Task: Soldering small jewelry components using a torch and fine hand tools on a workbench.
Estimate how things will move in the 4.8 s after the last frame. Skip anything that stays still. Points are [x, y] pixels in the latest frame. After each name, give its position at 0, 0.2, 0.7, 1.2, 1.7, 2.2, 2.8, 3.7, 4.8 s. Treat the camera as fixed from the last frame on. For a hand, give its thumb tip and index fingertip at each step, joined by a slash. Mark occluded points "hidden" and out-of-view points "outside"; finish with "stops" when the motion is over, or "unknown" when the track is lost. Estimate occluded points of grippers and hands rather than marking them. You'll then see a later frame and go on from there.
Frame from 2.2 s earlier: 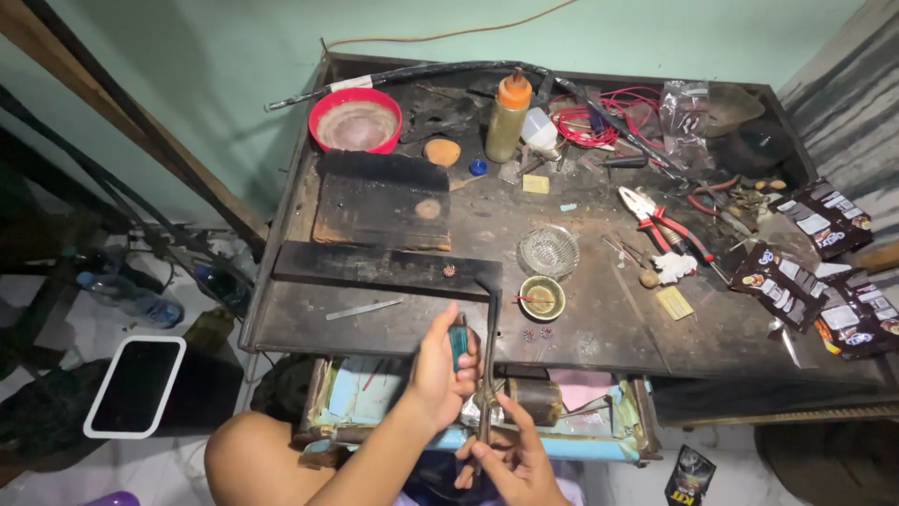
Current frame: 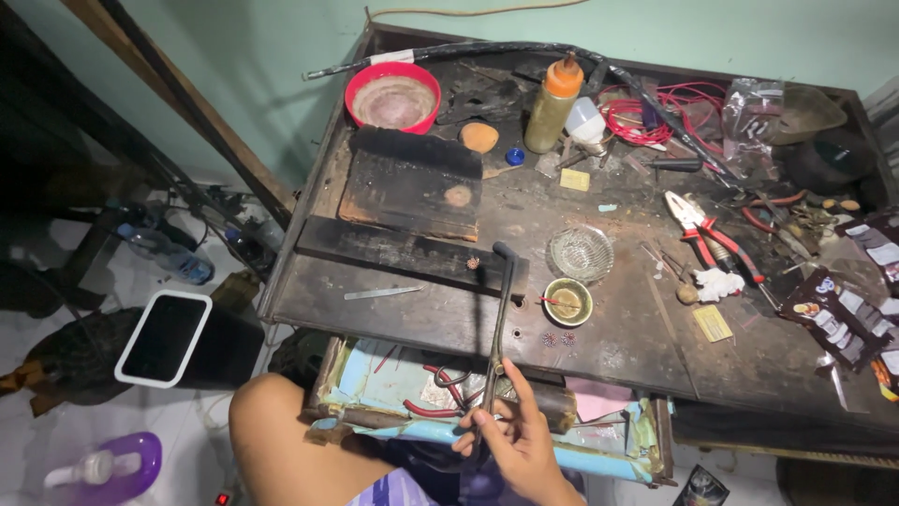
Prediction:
metal gas torch with bent nozzle: [492, 377] [488, 373] [490, 391] [474, 398] [469, 396] [428, 367] [426, 369] [430, 367] [436, 367]
blue lighter: hidden hidden [480, 319] [470, 315] [431, 366] [392, 368] stops
right hand: [479, 418]/[505, 358] [477, 424]/[501, 365] [474, 452]/[500, 396] [460, 456]/[483, 396] [456, 450]/[476, 387] [433, 443]/[456, 361] [540, 336]/[544, 318] [530, 346]/[535, 332] [532, 346]/[533, 335]

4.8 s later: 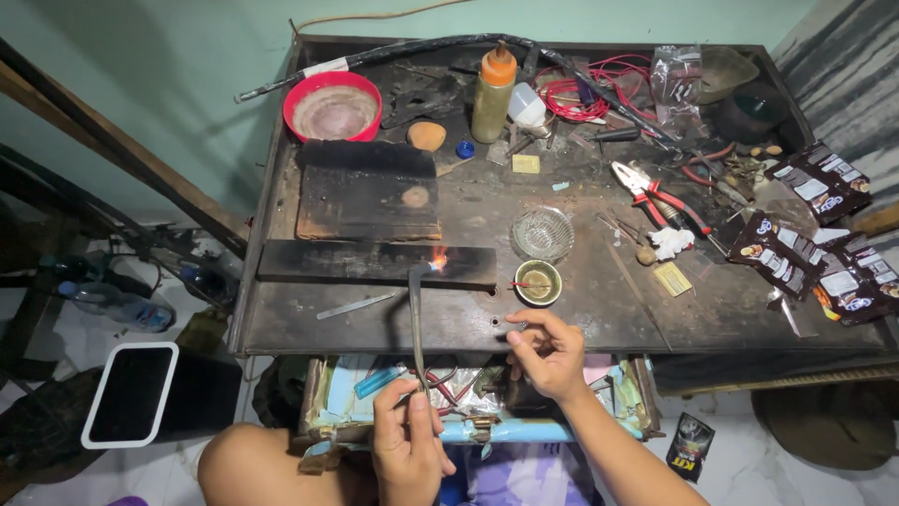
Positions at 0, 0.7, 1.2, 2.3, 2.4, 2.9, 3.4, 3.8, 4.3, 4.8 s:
right hand: [510, 333]/[509, 322] [510, 332]/[508, 321] [510, 333]/[507, 322] [513, 332]/[508, 322] [513, 332]/[507, 322] [512, 332]/[506, 322] [512, 333]/[506, 322] [512, 332]/[506, 323] [520, 331]/[505, 325] [555, 328]/[507, 327]

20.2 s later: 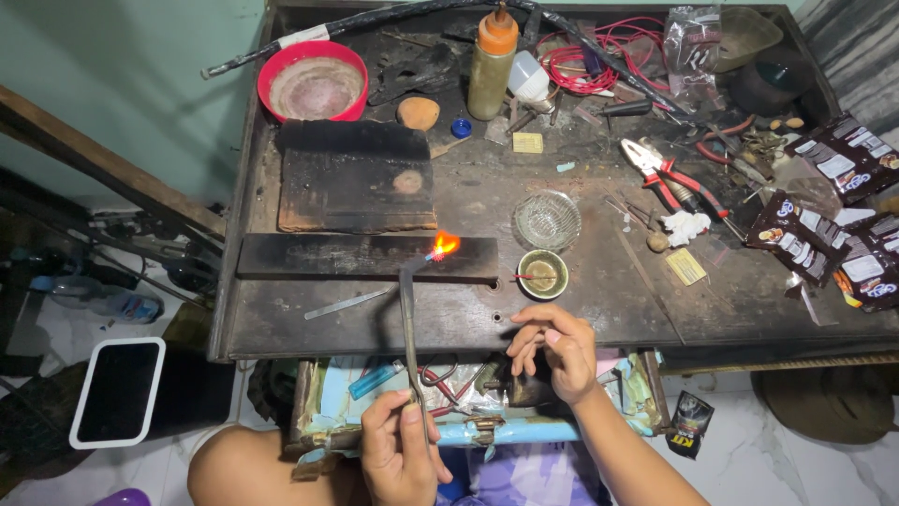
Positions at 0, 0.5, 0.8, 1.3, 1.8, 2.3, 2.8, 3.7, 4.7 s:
left hand: [412, 413]/[408, 394] [412, 413]/[409, 393] [411, 412]/[408, 394] [408, 423]/[402, 405] [410, 414]/[406, 397] [407, 414]/[400, 397] [406, 412]/[402, 393] [406, 397]/[401, 382] [44, 346]/[16, 288]

